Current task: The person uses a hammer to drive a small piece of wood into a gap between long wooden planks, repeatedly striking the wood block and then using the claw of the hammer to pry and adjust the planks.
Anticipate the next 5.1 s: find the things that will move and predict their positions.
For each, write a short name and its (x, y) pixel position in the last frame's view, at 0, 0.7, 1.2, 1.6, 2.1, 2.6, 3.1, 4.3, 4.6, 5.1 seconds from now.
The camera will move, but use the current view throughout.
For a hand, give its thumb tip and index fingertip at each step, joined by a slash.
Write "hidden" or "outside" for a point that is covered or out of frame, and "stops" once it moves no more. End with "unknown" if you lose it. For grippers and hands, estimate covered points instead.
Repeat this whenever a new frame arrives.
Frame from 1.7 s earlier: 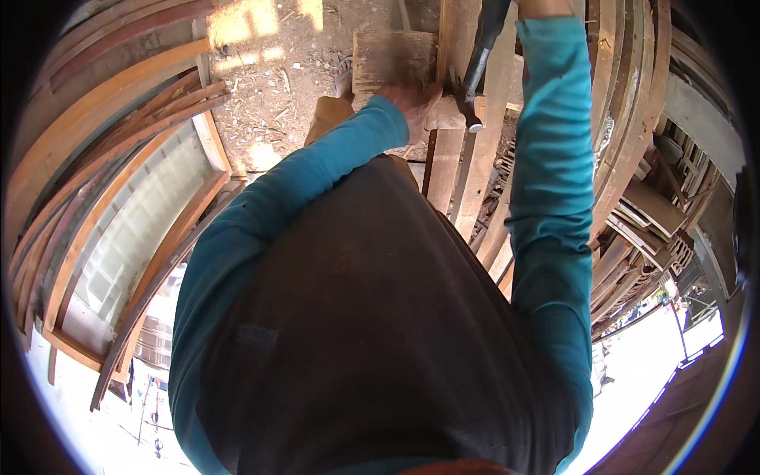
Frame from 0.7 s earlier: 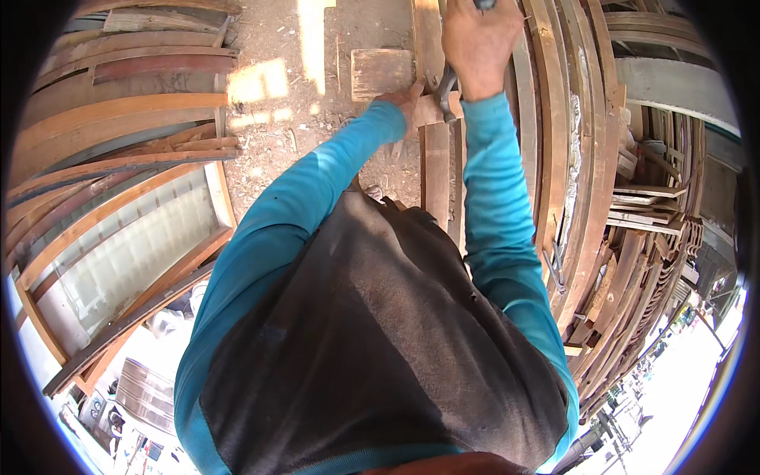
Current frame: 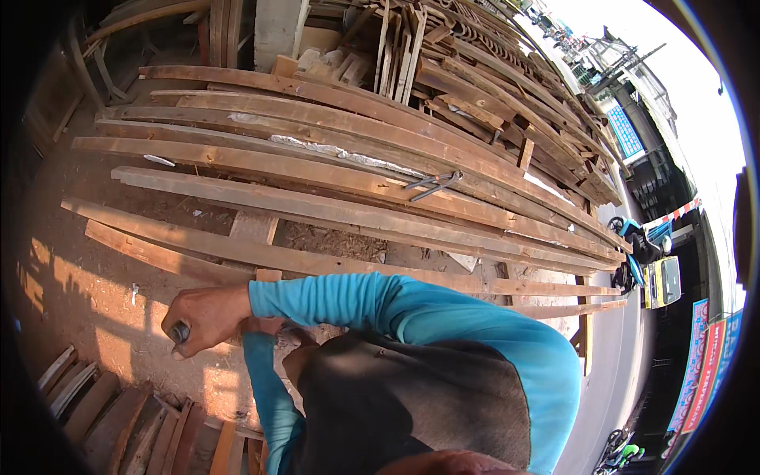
claw hammer with black pipe handle: (179, 332) (246, 345) (316, 350) (414, 309) (450, 358) (232, 328) (64, 236) (69, 248) (52, 266) (52, 257)
small wooden block: (268, 283) (276, 295) (282, 305) (335, 283) (495, 292) (175, 282) (121, 262) (115, 259) (114, 268) (117, 269)
left hand: (281, 314)/(260, 297) (287, 321)/(262, 298) (297, 326)/(265, 299) (320, 308)/(307, 273) (483, 311)/(469, 276) (192, 304)/(170, 295) (126, 280)/(118, 273) (121, 279)/(113, 268) (118, 282)/(115, 277) (118, 277)/(116, 274)
right hand: (175, 350)/(185, 334) (215, 356)/(237, 352) (349, 357)/(352, 356) (408, 309)/(408, 311) (425, 363)/(436, 365) (219, 304)/(243, 309) (38, 201)/(46, 207) (39, 228)/(44, 230) (35, 257)/(41, 256) (33, 241)/(39, 240)

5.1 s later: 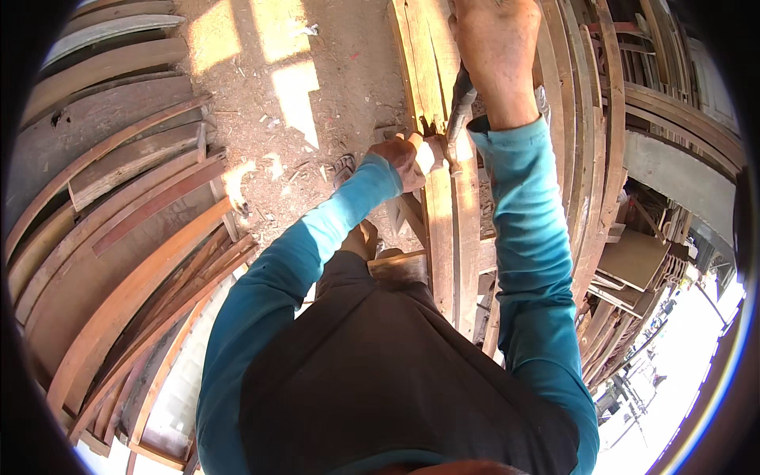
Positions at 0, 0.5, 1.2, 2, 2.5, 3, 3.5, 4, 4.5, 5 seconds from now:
claw hammer with black pipe handle: (463, 95) (551, 253) (489, 420) (432, 425) (411, 446) (412, 445) (424, 447) (416, 447) (422, 444) (443, 436)
small wooden block: (425, 154) (433, 166) (456, 335) (440, 383) (432, 396) (434, 410) (436, 401) (446, 404) (447, 398) (444, 385)
left hand: (420, 170)/(411, 145) (436, 175)/(421, 152) (455, 346)/(456, 335) (437, 390)/(431, 382) (429, 403)/(429, 391) (431, 415)/(433, 406) (446, 405)/(440, 398) (448, 403)/(442, 405) (448, 397)/(444, 399) (446, 384)/(445, 383)
right hand: outside (612, 270)/(585, 272) (496, 434)/(490, 424) (436, 422)/(429, 424) (417, 445)/(411, 444) (419, 445)/(415, 443) (430, 448)/(425, 445) (420, 447)/(417, 445) (427, 444)/(422, 442) (447, 435)/(442, 434)

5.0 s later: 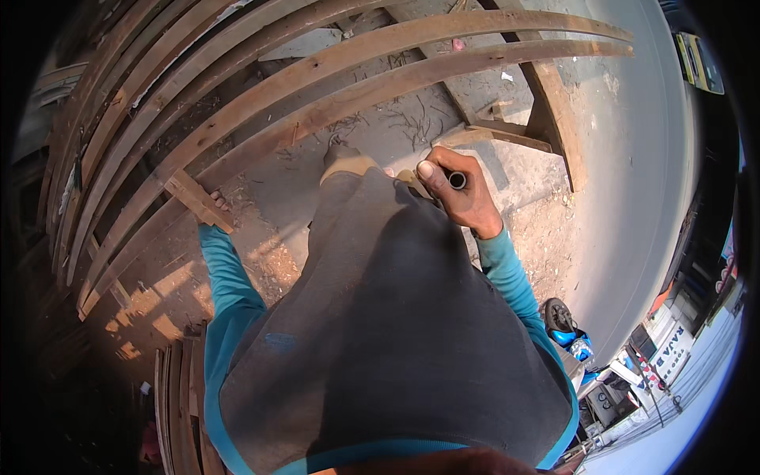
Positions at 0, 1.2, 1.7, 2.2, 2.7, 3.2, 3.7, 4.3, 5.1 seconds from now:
claw hammer with black pipe handle: (442, 180) (228, 216) (221, 200) (285, 220) (345, 182) (419, 157) (499, 132) (381, 243) (298, 232)
small wooden block: (199, 201) (340, 124) (338, 135) (348, 131) (352, 120) (354, 111) (378, 108) (391, 150) (351, 169)
left hand: (199, 195)/(211, 185) (365, 160)/(339, 154) (361, 156)/(326, 152) (376, 141)/(340, 143) (395, 133)/(356, 139) (391, 126)/(361, 134) (404, 128)/(366, 116) (410, 160)/(393, 156) (377, 183)/(353, 178)
right hand: (423, 165)/(432, 181) (140, 233)/(174, 211) (155, 230)/(172, 215) (194, 265)/(211, 238) (252, 225)/(275, 192) (445, 149)/(451, 131) (529, 103)/(516, 86) (312, 284)/(331, 246) (303, 285)/(297, 263)

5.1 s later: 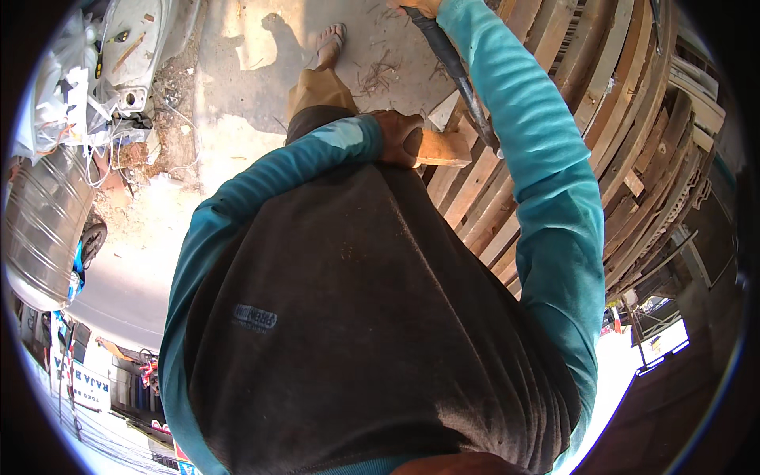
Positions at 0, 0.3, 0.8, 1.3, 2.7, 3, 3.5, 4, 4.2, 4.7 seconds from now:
claw hammer with black pipe handle: (449, 62) (452, 56) (523, 90) (540, 213) (534, 280) (539, 306) (500, 300) (476, 307) (461, 305) (430, 314)
small wooden block: (437, 147) (442, 139) (454, 151) (444, 172) (460, 169) (460, 159) (469, 163) (457, 159) (457, 155) (443, 126)
left hand: (410, 163)/(415, 127) (415, 153)/(421, 118) (432, 170)/(438, 133) (417, 189)/(413, 162) (436, 181)/(446, 150) (431, 168)/(443, 142) (446, 184)/(451, 148) (442, 182)/(436, 150) (451, 173)/(441, 144) (446, 147)/(429, 124)
right hand: outside outside outside/(534, 8) (625, 170)/(600, 182) (591, 265)/(575, 269) (560, 297)/(549, 294) (475, 321)/(477, 318) (456, 349)/(457, 344) (444, 341)/(443, 335) (440, 315)/(430, 310)

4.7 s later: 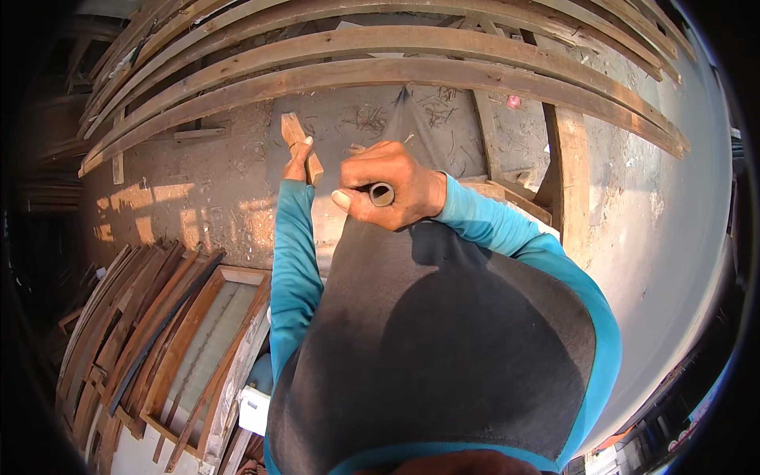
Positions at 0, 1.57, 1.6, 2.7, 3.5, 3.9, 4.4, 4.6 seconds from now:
claw hammer with black pipe handle: (380, 192) (565, 70) (565, 70) (531, 113) (542, 98) outside outside outside
small wooden block: (299, 145) (370, 160) (382, 160) (535, 146) (547, 128) (596, 54) (588, 14) (559, 42)
left hand: (310, 137)/(315, 145) (372, 174)/(363, 163) (381, 173)/(371, 160) (542, 152)/(505, 135) (548, 152)/(513, 128) (547, 112)/(508, 87) (525, 89)/(484, 80) (466, 56)/(436, 72)
right hand: (341, 199)/(364, 198) (628, 42)/(616, 52) (626, 41)/(613, 50) (428, 36)/(444, 37) (480, 49)/(503, 39) outside outside outside

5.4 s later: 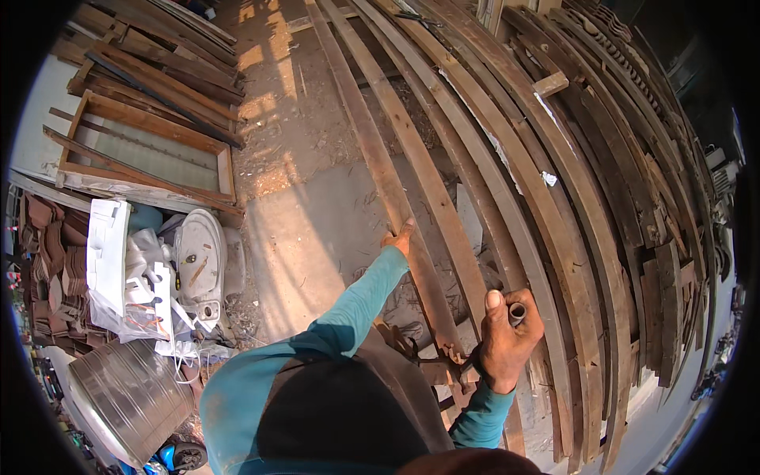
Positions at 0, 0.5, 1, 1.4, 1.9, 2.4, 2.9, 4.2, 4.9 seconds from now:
claw hammer with black pipe handle: (481, 354) (492, 274) (528, 306) (493, 255) (477, 310) (533, 412) (448, 182) (467, 243) (438, 154)
small wooden block: (437, 373) (437, 373) (437, 373) (437, 373) (437, 373) (437, 373) (437, 373) (498, 290) (472, 270)
long wooden plank: (389, 190) (387, 150) (392, 152) (390, 144) (389, 143) (392, 178) (359, 107) (412, 227) (412, 227)
left hand: (412, 222)/(395, 234) (418, 192)/(403, 206) (423, 203)/(406, 204) (415, 184)/(405, 189) (401, 166)/(419, 173) (406, 215)/(402, 214) (354, 114)/(353, 124) (408, 243)/(402, 243) (395, 250)/(395, 245)
right hand: (491, 290)/(498, 312) (508, 214)/(514, 245) (589, 189)/(584, 223) (543, 132)/(550, 180) (573, 132)/(572, 194) (671, 312)/(638, 331) outside/(487, 32) (438, 192)/(436, 189) (426, 161)/(430, 166)

